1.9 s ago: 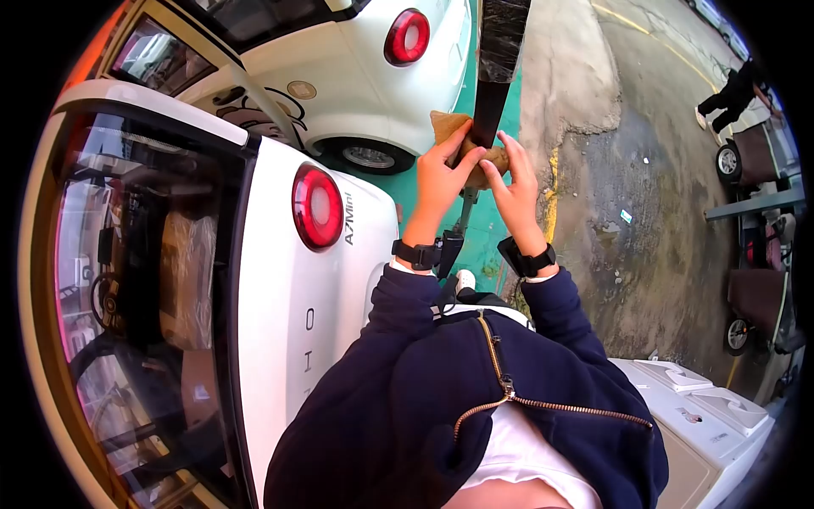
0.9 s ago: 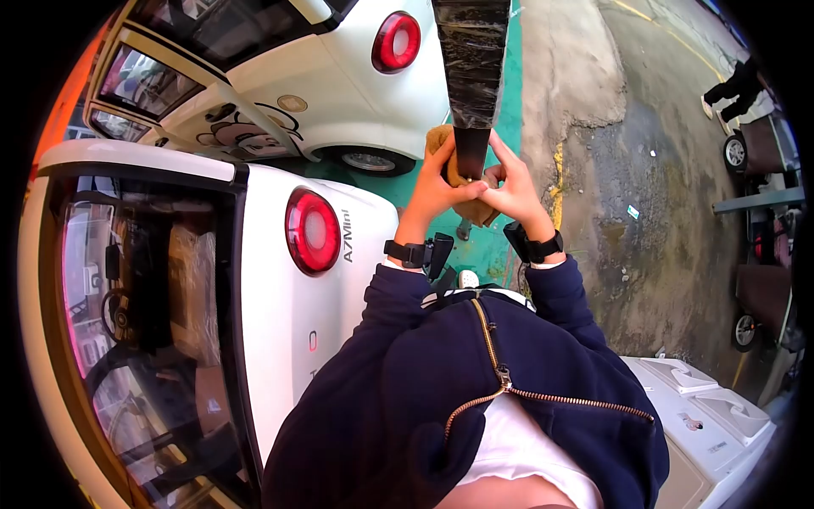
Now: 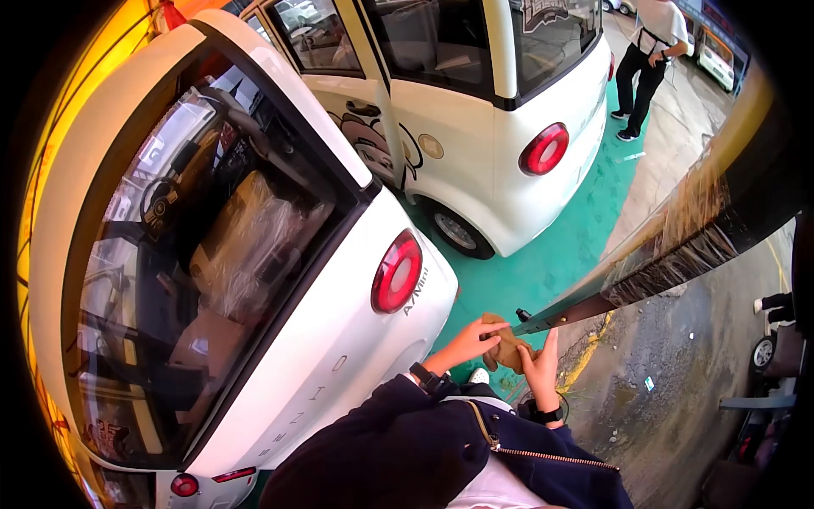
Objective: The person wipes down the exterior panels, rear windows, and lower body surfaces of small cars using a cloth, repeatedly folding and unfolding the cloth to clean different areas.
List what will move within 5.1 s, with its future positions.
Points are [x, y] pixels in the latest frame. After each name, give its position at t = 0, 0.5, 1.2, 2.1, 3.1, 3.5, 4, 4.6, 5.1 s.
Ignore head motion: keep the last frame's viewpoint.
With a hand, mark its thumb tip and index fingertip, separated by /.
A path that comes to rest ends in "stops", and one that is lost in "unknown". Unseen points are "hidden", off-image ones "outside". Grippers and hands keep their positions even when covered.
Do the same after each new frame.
brown cleaning cloth: [505, 346] [451, 348] [196, 332] [283, 337] [354, 240] [371, 257] [351, 275] [272, 390] [240, 437]
left hand: [500, 338]/[508, 320] [416, 356]/[416, 317] [224, 362]/[201, 343] [287, 365]/[273, 350] [376, 276]/[353, 252] [394, 292]/[373, 276] [375, 314]/[356, 295] [296, 415]/[285, 405] [268, 460]/[256, 454]
right hand: [522, 347]/[557, 322] [488, 343]/[503, 330] [207, 341]/[179, 315] [284, 345]/[275, 321] [362, 237]/[364, 203] [376, 257]/[378, 225] [356, 276]/[358, 243] [274, 398]/[251, 381] [243, 456]/[228, 452]

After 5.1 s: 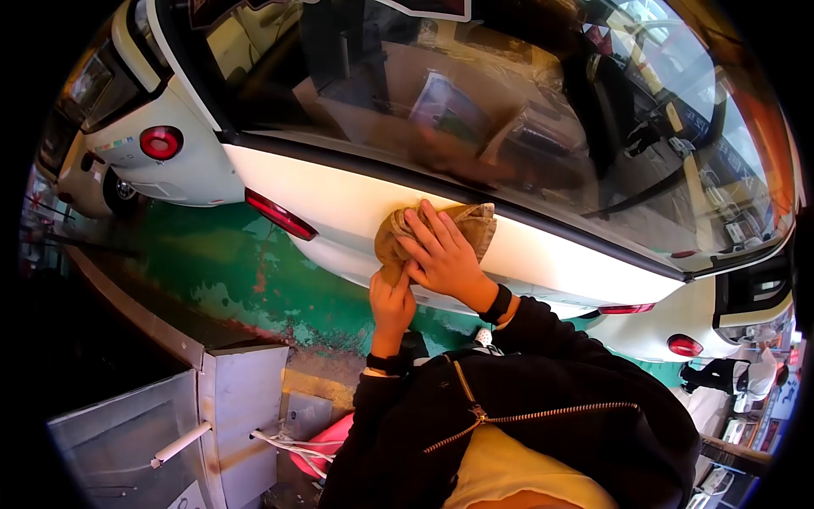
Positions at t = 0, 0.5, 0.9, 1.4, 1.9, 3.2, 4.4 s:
brown cleaning cloth: [430, 234] [537, 248] [549, 272] [672, 262] [610, 249] [600, 282] [533, 389]
left hand: [403, 281]/[407, 263] [510, 274]/[522, 271] [522, 298]/[553, 290] [654, 261]/[688, 218] [601, 267]/[617, 240] [593, 301]/[620, 291] [531, 367]/[542, 356]
right hand: [412, 259]/[402, 232] [517, 270]/[540, 243] [552, 298]/[569, 274] [681, 280]/[701, 261] [604, 269]/[634, 258] [585, 304]/[613, 302] [525, 414]/[546, 411]

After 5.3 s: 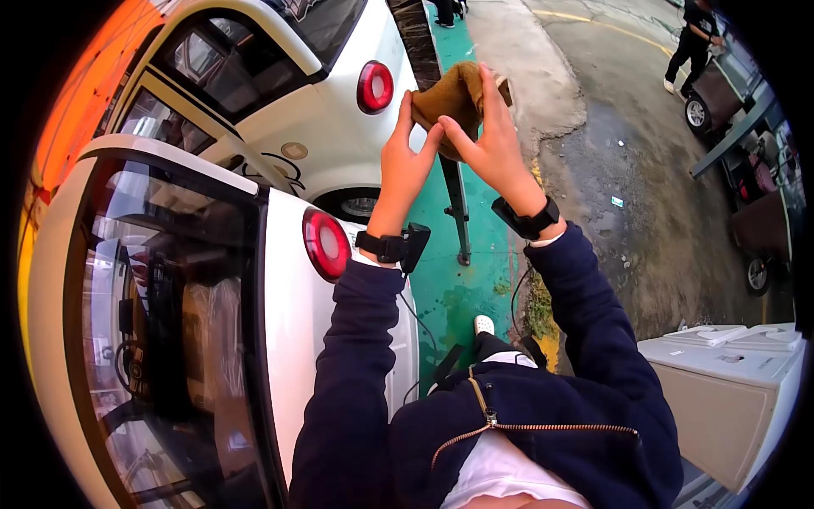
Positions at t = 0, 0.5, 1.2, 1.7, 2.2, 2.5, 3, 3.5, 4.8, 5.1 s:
brown cleaning cloth: [455, 104] [445, 141] [400, 271] [307, 210] [338, 229] [352, 287] [388, 375] [324, 417] [391, 422] [376, 424]
left hand: [440, 128]/[404, 91] [439, 158]/[423, 135] [386, 296]/[374, 282] [323, 227]/[308, 212] [347, 253]/[340, 231] [360, 278]/[352, 265] [370, 394]/[368, 384] [310, 432]/[323, 399] [353, 420]/[365, 406] [346, 439]/[351, 439]
right hand: [446, 119]/[488, 63] [442, 148]/[463, 121] [408, 281]/[403, 246] [313, 202]/[315, 196] [344, 230]/[344, 224] [360, 272]/[362, 271] [404, 357]/[395, 344] [362, 462]/[354, 463] [413, 425]/[394, 408] [416, 426]/[416, 416]

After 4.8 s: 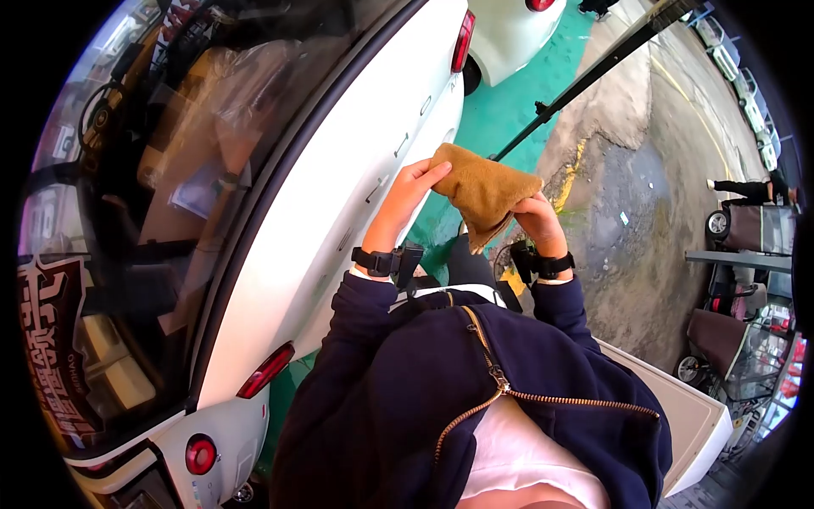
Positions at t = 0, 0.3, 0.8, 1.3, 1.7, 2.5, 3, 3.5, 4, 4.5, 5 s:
brown cleaning cloth: [485, 191] [451, 193] [327, 72] [381, 225] [292, 132] [325, 164] [331, 158] [326, 170] [299, 242] [225, 386] [239, 381]
left hand: [444, 164]/[453, 164] [413, 186]/[406, 197] [265, 132]/[259, 117] [323, 242]/[336, 245] [231, 203]/[230, 174] [294, 218]/[291, 221] [338, 188]/[309, 185] [346, 191]/[333, 163] [321, 262]/[310, 237] [245, 403]/[235, 395] [259, 385]/[255, 384]
right hand: [512, 204]/[497, 177] [490, 220]/[489, 212] [449, 62]/[431, 42] [409, 187]/[404, 184] [387, 89]/[366, 81] [379, 123]/[364, 117] [363, 131]/[358, 112] [344, 155]/[324, 151] [311, 239]/[309, 217] [234, 386]/[226, 383] [243, 390]/[238, 396]

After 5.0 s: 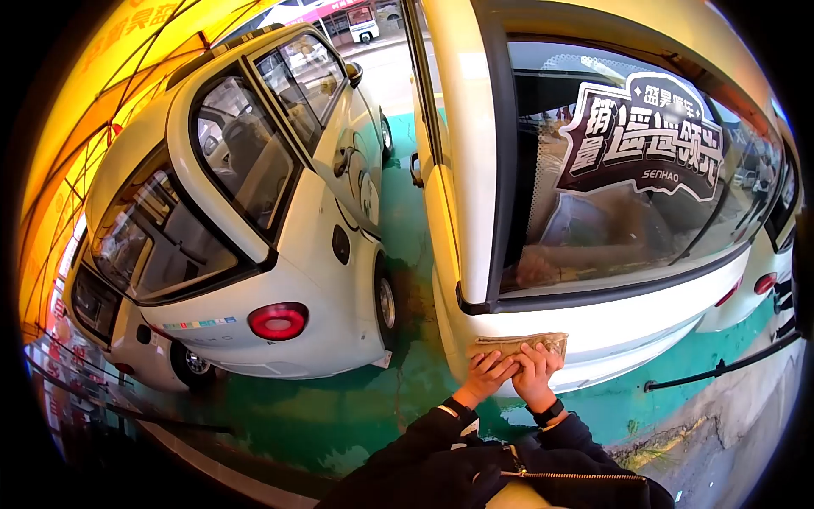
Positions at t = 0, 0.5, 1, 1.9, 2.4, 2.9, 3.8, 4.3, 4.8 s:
brown cleaning cloth: [518, 347] [510, 362] [511, 377] [553, 343] [552, 341] [549, 348] [548, 350] [539, 365] [516, 386]
left hand: [509, 367]/[519, 363] [495, 379]/[495, 377] [499, 411]/[513, 398] [506, 362]/[521, 340] [513, 367]/[517, 340] [511, 374]/[519, 349] [511, 375]/[520, 351] [505, 376]/[517, 372] [485, 401]/[502, 393]
right hand: [522, 356]/[519, 356] [508, 382]/[499, 379] [513, 393]/[510, 392] [523, 331]/[527, 333] [525, 333]/[529, 334] [526, 344]/[531, 346] [527, 346]/[531, 350] [524, 368]/[526, 370] [512, 399]/[509, 400]

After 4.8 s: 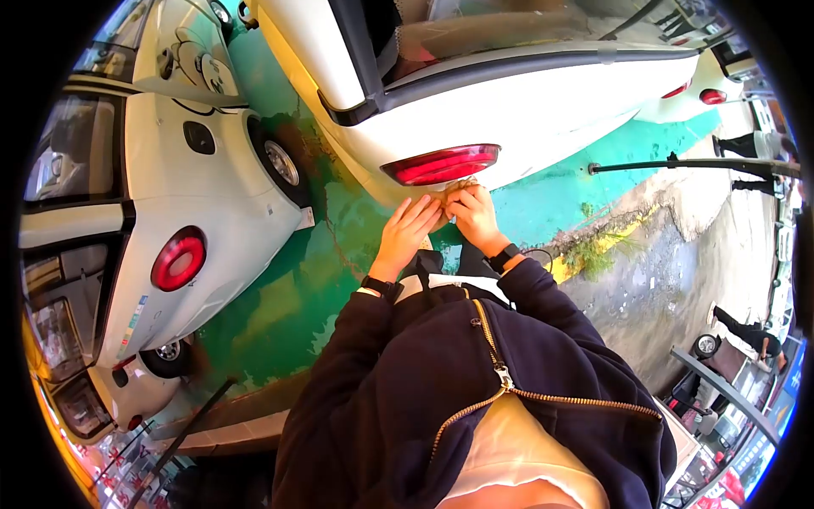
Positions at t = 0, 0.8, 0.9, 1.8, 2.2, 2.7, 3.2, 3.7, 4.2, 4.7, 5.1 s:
brown cleaning cloth: [453, 195] [411, 263] [399, 281] [265, 371] [130, 374] [127, 319] [108, 340] [109, 333] [113, 329] [112, 329] [108, 346]
left hand: [424, 225]/[439, 208] [405, 289]/[406, 272] [391, 309]/[394, 296] [271, 386]/[265, 382] [147, 396]/[139, 398] [148, 339]/[144, 338] [117, 353]/[109, 350] [115, 332]/[105, 326] [118, 335]/[110, 327] [119, 337]/[110, 333] [115, 357]/[106, 354]
right hand: [454, 212]/[451, 214] [431, 246]/[398, 231] [416, 258]/[385, 251] [260, 359]/[246, 356] [136, 353]/[125, 365] [134, 321]/[126, 325] [111, 337]/[106, 331] [119, 343]/[108, 340] [122, 330]/[115, 331] [119, 329]/[113, 333] [111, 344]/[109, 344]

